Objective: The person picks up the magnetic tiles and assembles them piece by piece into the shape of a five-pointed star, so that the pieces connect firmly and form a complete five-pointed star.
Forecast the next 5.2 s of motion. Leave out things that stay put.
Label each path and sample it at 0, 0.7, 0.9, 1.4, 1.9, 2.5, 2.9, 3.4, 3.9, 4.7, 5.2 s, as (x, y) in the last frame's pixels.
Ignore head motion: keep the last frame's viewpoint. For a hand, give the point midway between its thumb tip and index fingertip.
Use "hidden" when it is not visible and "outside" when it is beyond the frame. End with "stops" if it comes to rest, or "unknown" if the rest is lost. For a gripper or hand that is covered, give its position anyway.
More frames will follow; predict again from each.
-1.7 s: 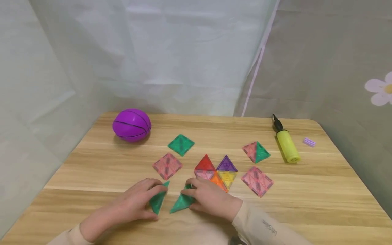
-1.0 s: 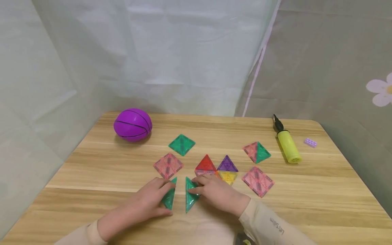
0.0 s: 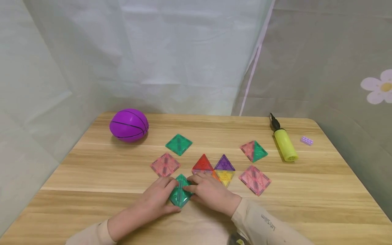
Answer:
green triangular magnetic tile: (176, 193) (176, 192) (183, 197) stops
left hand: (173, 198) (178, 188) (185, 180) (199, 176) (202, 178) (201, 178) (201, 178) (201, 177) (203, 176) (192, 163) (192, 163)
right hand: (179, 194) (186, 190) (193, 184) (218, 171) (225, 175) (223, 174) (222, 172) (222, 170) (224, 169) (225, 168) (227, 165)

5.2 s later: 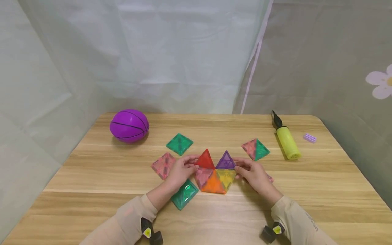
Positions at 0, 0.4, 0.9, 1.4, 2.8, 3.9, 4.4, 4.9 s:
multicolored five-triangle magnetic tile base: (216, 171) (217, 169) (216, 170) (216, 173) (214, 165) (213, 158) stops
left hand: (193, 162) (192, 162) (194, 163) (202, 165) (204, 163) (202, 156) (202, 155) (194, 146)
right hand: (228, 164) (230, 162) (227, 163) (224, 164) (218, 162) (215, 154) (215, 155) (213, 145)

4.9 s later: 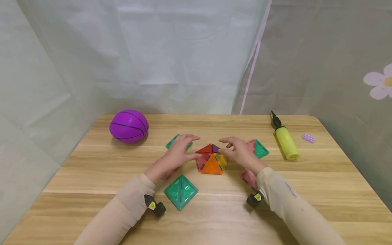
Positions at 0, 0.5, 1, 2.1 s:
green two-triangle magnetic tile diamond: (174, 142) (174, 142) (180, 144) (182, 137)
left hand: (194, 146) (177, 141) (174, 144) (175, 138)
right hand: (212, 145) (194, 138) (182, 140) (183, 132)

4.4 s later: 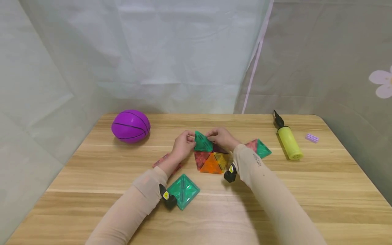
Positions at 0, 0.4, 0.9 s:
left hand: (189, 139) (189, 135) (208, 133)
right hand: (200, 138) (201, 133) (220, 131)

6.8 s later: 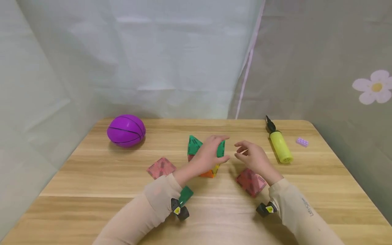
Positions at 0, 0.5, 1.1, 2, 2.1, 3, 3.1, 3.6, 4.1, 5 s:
pink two-triangle magnetic tile diamond: (251, 182) (251, 182) (249, 182) (248, 181) (247, 180) (245, 173) (244, 171) (232, 167) (224, 164) (222, 166)
left hand: (223, 147) (235, 175) (243, 184) (245, 183) (244, 183) (229, 168) (228, 168) (217, 165) (211, 167) (211, 168)
right hand: (229, 150) (240, 164) (253, 177) (252, 180) (251, 178) (251, 165) (249, 163) (235, 159) (226, 157) (216, 156)

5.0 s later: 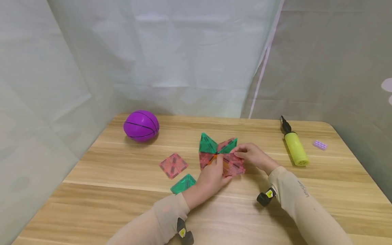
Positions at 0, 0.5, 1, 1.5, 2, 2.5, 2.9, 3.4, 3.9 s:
green triangular magnetic tile: (179, 186) (179, 186) (179, 186) (179, 186) (179, 186) (178, 186) (177, 188) (178, 188) (182, 175)
left hand: (221, 166) (222, 165) (221, 164) (210, 165) (192, 179) (179, 192) (181, 193) (183, 192) (186, 182)
right hand: (227, 155) (226, 155) (229, 155) (231, 151) (215, 165) (197, 185) (193, 192) (194, 188) (202, 176)

